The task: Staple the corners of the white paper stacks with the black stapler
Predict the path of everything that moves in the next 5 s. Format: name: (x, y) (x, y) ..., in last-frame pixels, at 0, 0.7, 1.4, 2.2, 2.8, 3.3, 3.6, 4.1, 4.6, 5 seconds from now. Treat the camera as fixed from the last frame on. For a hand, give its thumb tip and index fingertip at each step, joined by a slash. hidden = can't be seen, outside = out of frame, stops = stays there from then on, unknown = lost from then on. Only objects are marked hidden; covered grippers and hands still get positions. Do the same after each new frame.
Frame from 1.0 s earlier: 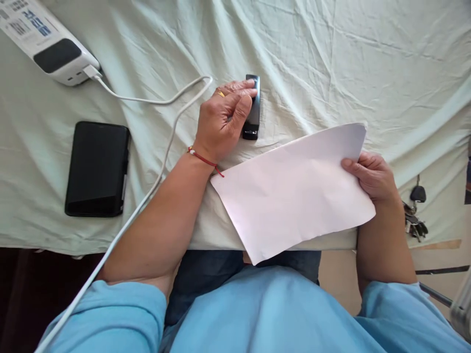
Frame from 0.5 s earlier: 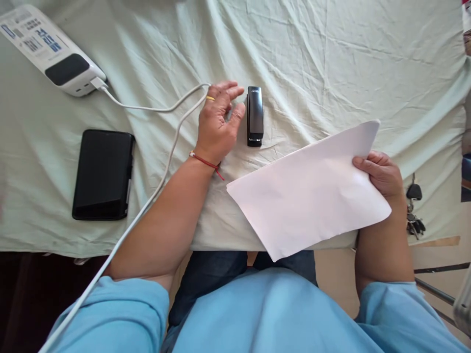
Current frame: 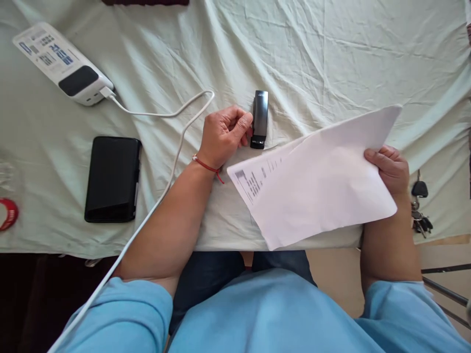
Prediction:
white paper stack: (315, 179) (307, 168) (314, 148) (316, 130) (319, 115) (325, 104) (335, 96) (334, 96) (305, 161) (302, 166)
left hand: (259, 113)/(249, 131) (262, 141)/(245, 142) (262, 145)/(243, 143) (263, 137)/(240, 148) (264, 138)/(235, 151) (263, 143)/(234, 153) (263, 149)/(246, 157) (267, 142)/(243, 153) (237, 99)/(232, 128) (250, 109)/(244, 115)
right hand: (361, 152)/(359, 149) (357, 148)/(355, 146) (368, 140)/(370, 139) (365, 139)/(370, 139) (372, 136)/(372, 138) (373, 135)/(374, 138) (376, 134)/(376, 136) (379, 134)/(378, 136) (355, 150)/(358, 148) (350, 152)/(352, 154)

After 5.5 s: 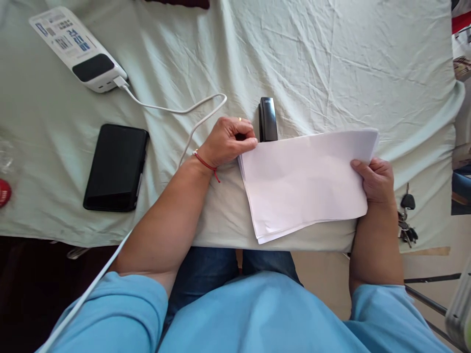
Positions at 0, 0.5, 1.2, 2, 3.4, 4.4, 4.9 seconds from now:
white paper stack: (305, 184) (312, 183) (320, 181) (321, 177) stops
left hand: (255, 143)/(244, 149) (259, 155)/(263, 154) (265, 154)/(255, 159) (264, 153)/(249, 160) (264, 139)/(267, 144) (260, 146)/(266, 142) (266, 140)/(279, 130)
right hand: (348, 162)/(349, 163) (357, 163)/(359, 161) (372, 162)/(373, 157) (375, 156)/(375, 160) (367, 156)/(366, 155) (357, 156)/(358, 161) (359, 156)/(363, 161)

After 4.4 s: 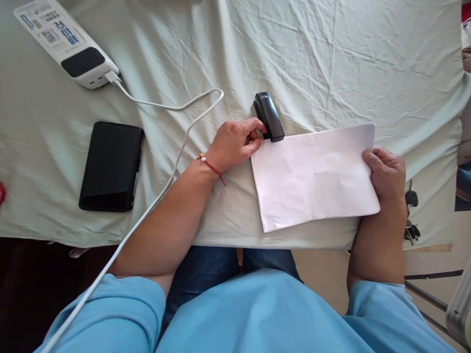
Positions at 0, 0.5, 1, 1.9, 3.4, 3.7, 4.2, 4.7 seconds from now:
white paper stack: (316, 177) (319, 175) (320, 172) (324, 174) (322, 139) (320, 134) (333, 121) (337, 116)
black stapler: (269, 117) (269, 113) (267, 112) (268, 113) (253, 100) stops
left hand: (259, 143)/(265, 139) (265, 136)/(279, 127) (256, 129)/(274, 118) (256, 132)/(280, 123) (269, 142)/(255, 143) (275, 131)/(245, 142) (272, 148)/(251, 150) (271, 143)/(253, 149)
right hand: (359, 153)/(360, 158) (361, 153)/(365, 157) (368, 154)/(369, 156) (365, 154)/(366, 152) (372, 146)/(374, 147) (370, 144)/(371, 145) (383, 141)/(379, 144) (387, 141)/(383, 143)

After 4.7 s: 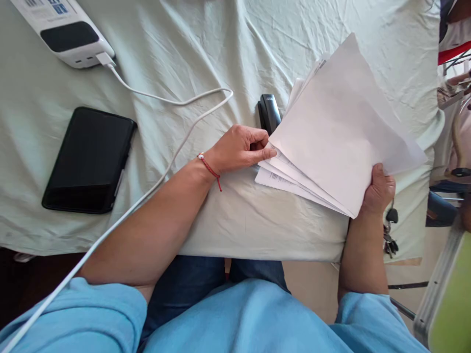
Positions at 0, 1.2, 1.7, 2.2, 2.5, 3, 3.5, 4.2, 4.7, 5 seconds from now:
white paper stack: (337, 134) (330, 140) (324, 146) (324, 147) (324, 149) (341, 135) (351, 172) (348, 115) (339, 133) (316, 172)
left hand: (274, 153)/(255, 157) (268, 138)/(258, 146) (276, 133)/(254, 142) (271, 151)/(254, 151) (274, 170)/(253, 167) unknown
right hand: (377, 162)/(373, 163) (372, 164)/(368, 164) (367, 165)/(368, 162) (368, 164)/(368, 161) (369, 162)/(369, 162) (387, 168)/(383, 168) (386, 179)/(387, 175) (358, 180)/(369, 167) (359, 174)/(363, 165) (347, 181)/(351, 178)

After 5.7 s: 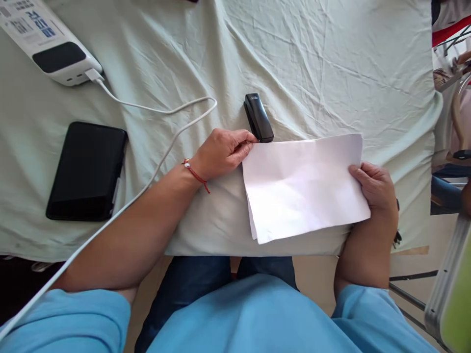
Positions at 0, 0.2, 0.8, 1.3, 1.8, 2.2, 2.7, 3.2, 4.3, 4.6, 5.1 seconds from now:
white paper stack: (305, 187) (308, 188) (309, 179) (310, 179) (310, 181) (306, 179) (308, 150) (314, 134) (332, 119) (338, 110) (338, 108)
left hand: (249, 146)/(255, 149) (249, 149)/(257, 144) (261, 152)/(273, 136) (242, 149)/(272, 123) (246, 145)/(270, 124) (243, 131)/(255, 106) (262, 149)/(240, 147) (265, 156)/(240, 157) (262, 159)/(242, 163) (257, 158)/(243, 166) (257, 158)/(243, 163)
right hand: (344, 167)/(347, 173) (345, 169)/(346, 172) (348, 164)/(347, 165) (349, 164)/(348, 166) (346, 169)/(345, 169) (355, 166)/(358, 169) (358, 157)/(355, 156) (354, 154)/(356, 155) (368, 150)/(365, 152) stops

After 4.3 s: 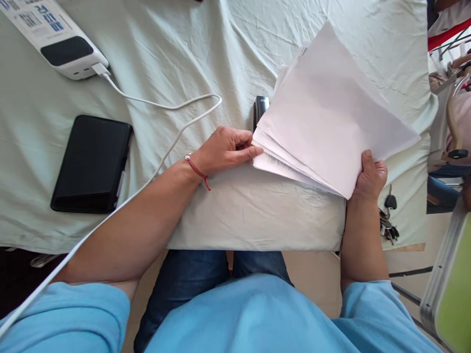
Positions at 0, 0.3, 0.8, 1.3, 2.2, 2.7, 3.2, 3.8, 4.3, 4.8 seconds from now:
white paper stack: (333, 118) (338, 109) (338, 107) (330, 117) (352, 98) (341, 108) (338, 109) (340, 145) (324, 132) (317, 132)
left hand: (265, 155)/(245, 159) (259, 154)/(246, 162) (259, 154)/(245, 160) (267, 143)/(240, 155) (251, 160)/(253, 162) unknown
right hand: (366, 148)/(364, 151) (370, 149)/(366, 150) (369, 150)/(365, 151) (364, 149)/(363, 151) (380, 153)/(378, 151) (377, 160)/(378, 159) (381, 160)/(377, 158) (347, 170)/(366, 154) (332, 170)/(350, 164) (366, 150)/(365, 149)

